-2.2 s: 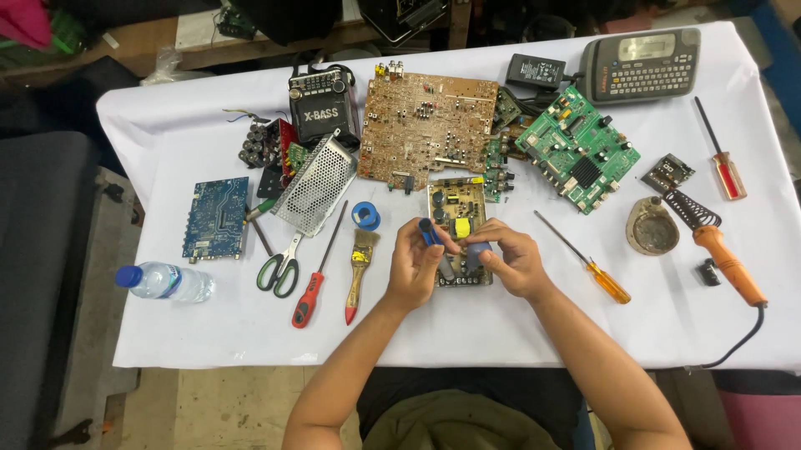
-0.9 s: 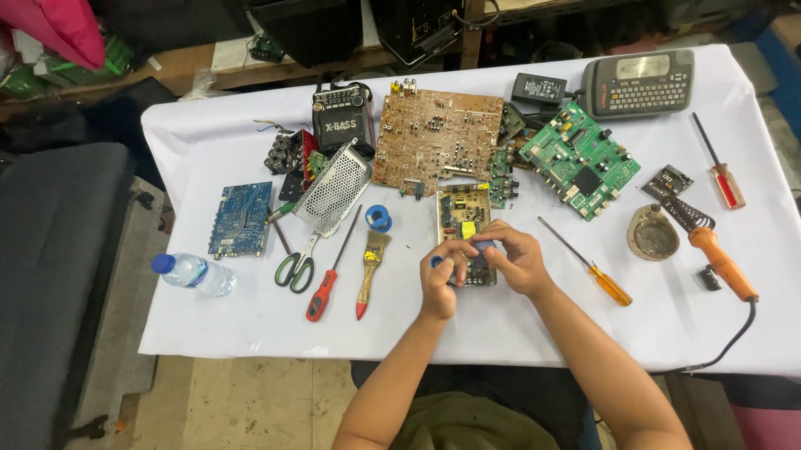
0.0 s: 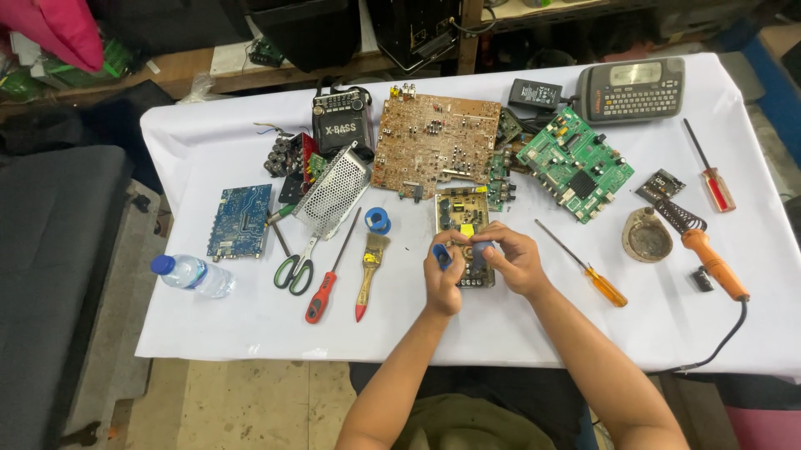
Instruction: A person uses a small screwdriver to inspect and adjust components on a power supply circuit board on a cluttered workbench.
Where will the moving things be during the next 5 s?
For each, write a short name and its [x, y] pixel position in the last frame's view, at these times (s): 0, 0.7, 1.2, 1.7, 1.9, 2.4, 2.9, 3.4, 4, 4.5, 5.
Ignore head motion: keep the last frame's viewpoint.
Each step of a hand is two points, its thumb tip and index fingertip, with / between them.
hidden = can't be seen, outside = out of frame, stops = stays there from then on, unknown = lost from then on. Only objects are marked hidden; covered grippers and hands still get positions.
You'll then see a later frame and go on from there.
slim blue tool with black cap: [442, 256] [441, 256] [429, 229] [421, 231] [424, 238] [420, 242] [413, 239] [415, 242] stops
screwdriver with rounded gray-blue handle: [483, 251] [481, 251] [480, 251] [468, 250] [467, 249] [464, 250] [460, 256] stops
left hand: [461, 256]/[467, 237] [459, 255]/[464, 255] [447, 226]/[458, 223] [429, 236]/[429, 214] [430, 242]/[433, 219] [424, 247]/[431, 224] [413, 243]/[430, 229] [417, 244]/[434, 234] [420, 242]/[437, 233] [430, 241]/[441, 231] [430, 241]/[441, 232]
right hand: [483, 248]/[474, 238] [482, 249]/[472, 240] [481, 248]/[470, 240] [468, 255]/[459, 242] [467, 257]/[460, 241] [464, 261]/[457, 245] [463, 263]/[453, 255] [470, 258]/[458, 253] [457, 276]/[462, 253] [455, 273]/[469, 256] [455, 267]/[453, 254]

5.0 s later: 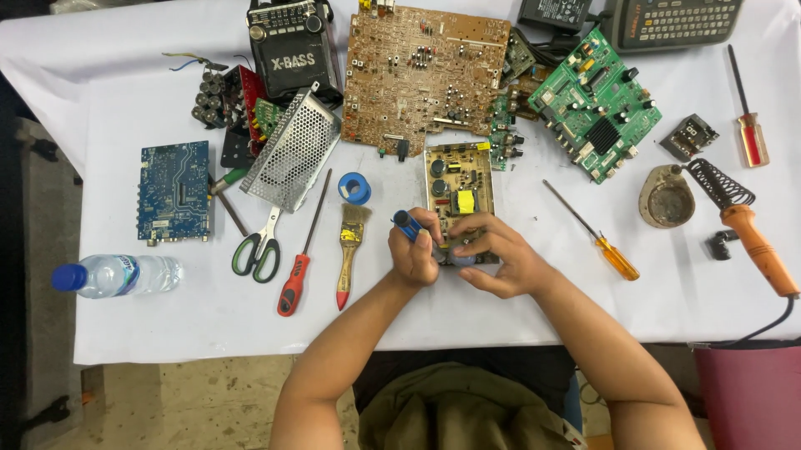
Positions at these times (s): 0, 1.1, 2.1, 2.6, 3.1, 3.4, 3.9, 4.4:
right hand: [459, 271]/[456, 254] [479, 265]/[451, 260] [477, 266]/[456, 253] [475, 270]/[452, 257] [470, 266]/[462, 251] [465, 268]/[463, 259] [463, 269]/[455, 258] [470, 267]/[461, 259]

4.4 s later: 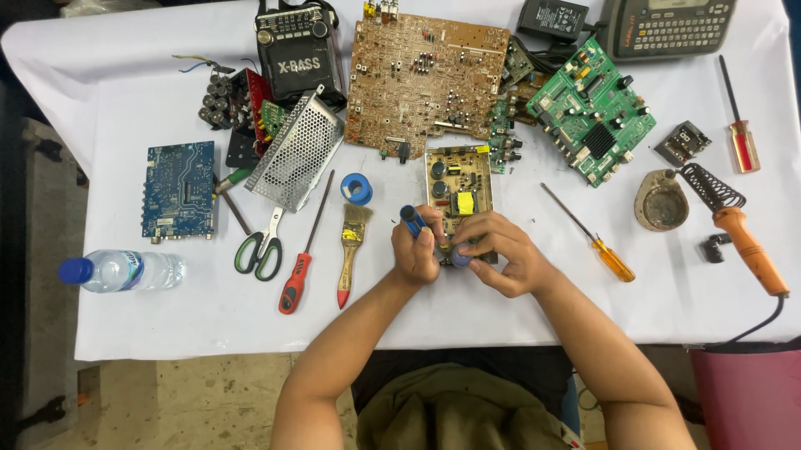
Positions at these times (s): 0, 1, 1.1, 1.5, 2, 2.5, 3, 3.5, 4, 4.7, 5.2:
screwdriver with rounded gray-blue handle: [461, 256] [457, 256] [465, 257] [468, 258] [456, 259] [465, 261] [473, 262] [471, 260] [470, 262] [479, 252] [479, 251]
right hand: [467, 262]/[459, 254] [469, 259]/[446, 254] [458, 268]/[455, 252] [459, 267]/[460, 253] [466, 263]/[446, 259] [456, 284]/[450, 256] [450, 282]/[465, 255] [466, 260]/[443, 260] [454, 268]/[446, 262] [463, 253]/[454, 252] [465, 251]/[456, 251]

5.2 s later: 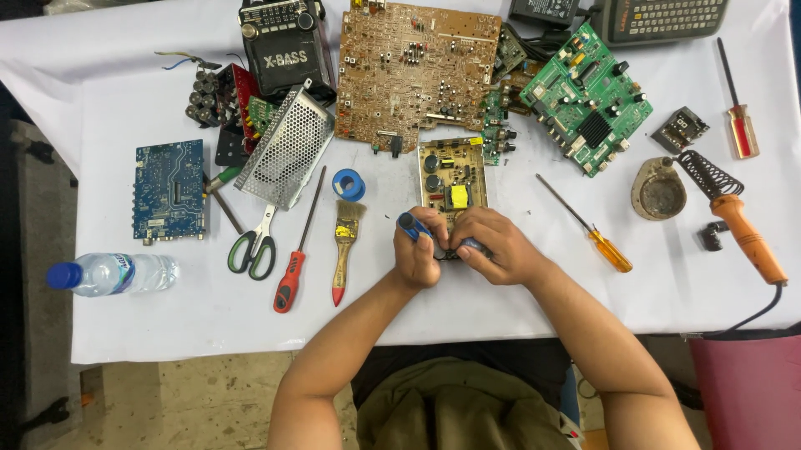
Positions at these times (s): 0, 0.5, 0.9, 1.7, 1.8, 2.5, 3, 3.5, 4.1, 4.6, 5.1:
slim blue tool with black cap: [414, 230] [424, 212] [421, 220] [409, 240] [417, 250] [418, 244] [426, 247] [426, 243] [414, 247] [419, 250] [422, 244]
left hand: [423, 234]/[435, 212] [435, 221]/[434, 186] [435, 228]/[429, 205] [400, 235]/[436, 262] [418, 258]/[447, 272] [429, 255]/[453, 237] [446, 258]/[460, 244] [465, 238]/[448, 229] [448, 236]/[434, 236] [449, 238]/[434, 240] [449, 235]/[440, 234]

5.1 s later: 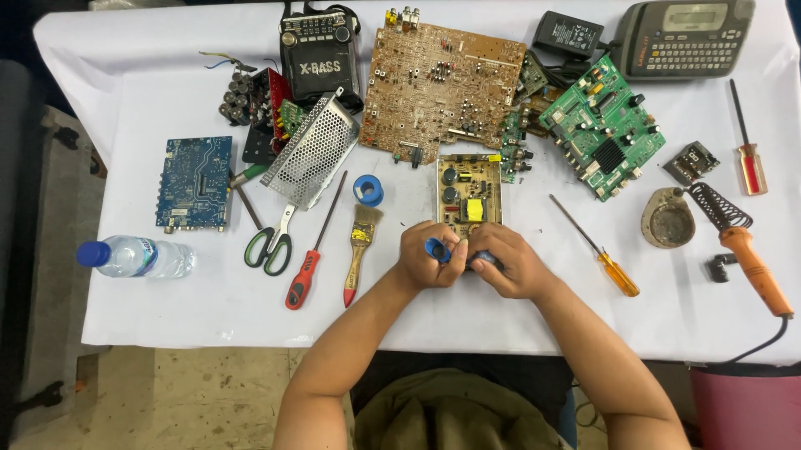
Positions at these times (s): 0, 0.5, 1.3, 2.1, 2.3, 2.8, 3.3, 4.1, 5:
slim blue tool with black cap: [438, 250] [439, 254] [434, 251] [422, 243] [428, 244] stops
screwdriver with rounded gray-blue handle: [484, 259] [478, 259] [479, 259] [469, 260] [468, 256] [466, 262] [469, 252] [467, 265] [465, 258]
left hand: [465, 243]/[455, 241] [464, 242]/[456, 242] [459, 237]/[450, 241] [452, 232]/[441, 230] [457, 234]/[447, 230] stops
right hand: [475, 261]/[466, 257] [464, 273]/[459, 251] [462, 268]/[463, 252] [484, 261]/[451, 248] [462, 276]/[460, 265] [467, 276]/[462, 262] [465, 268]/[456, 260] [456, 280]/[461, 260] [472, 260]/[459, 253]

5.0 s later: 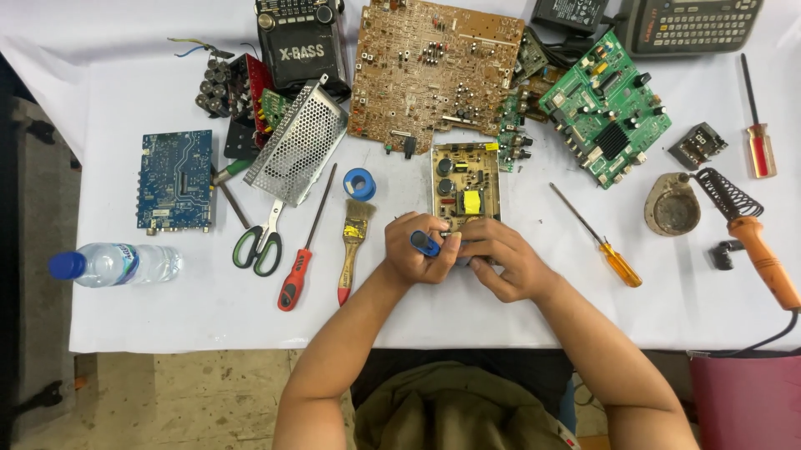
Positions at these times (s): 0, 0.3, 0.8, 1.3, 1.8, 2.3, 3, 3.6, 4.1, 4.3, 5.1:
right hand: [470, 262]/[456, 254] [476, 262]/[457, 253] [457, 272]/[466, 256] [461, 275]/[463, 255] [468, 271]/[454, 261] [458, 273]/[460, 258] [458, 273]/[463, 261] [463, 270]/[460, 259] [461, 272]/[465, 260] [468, 268]/[461, 260] [459, 271]/[462, 267]

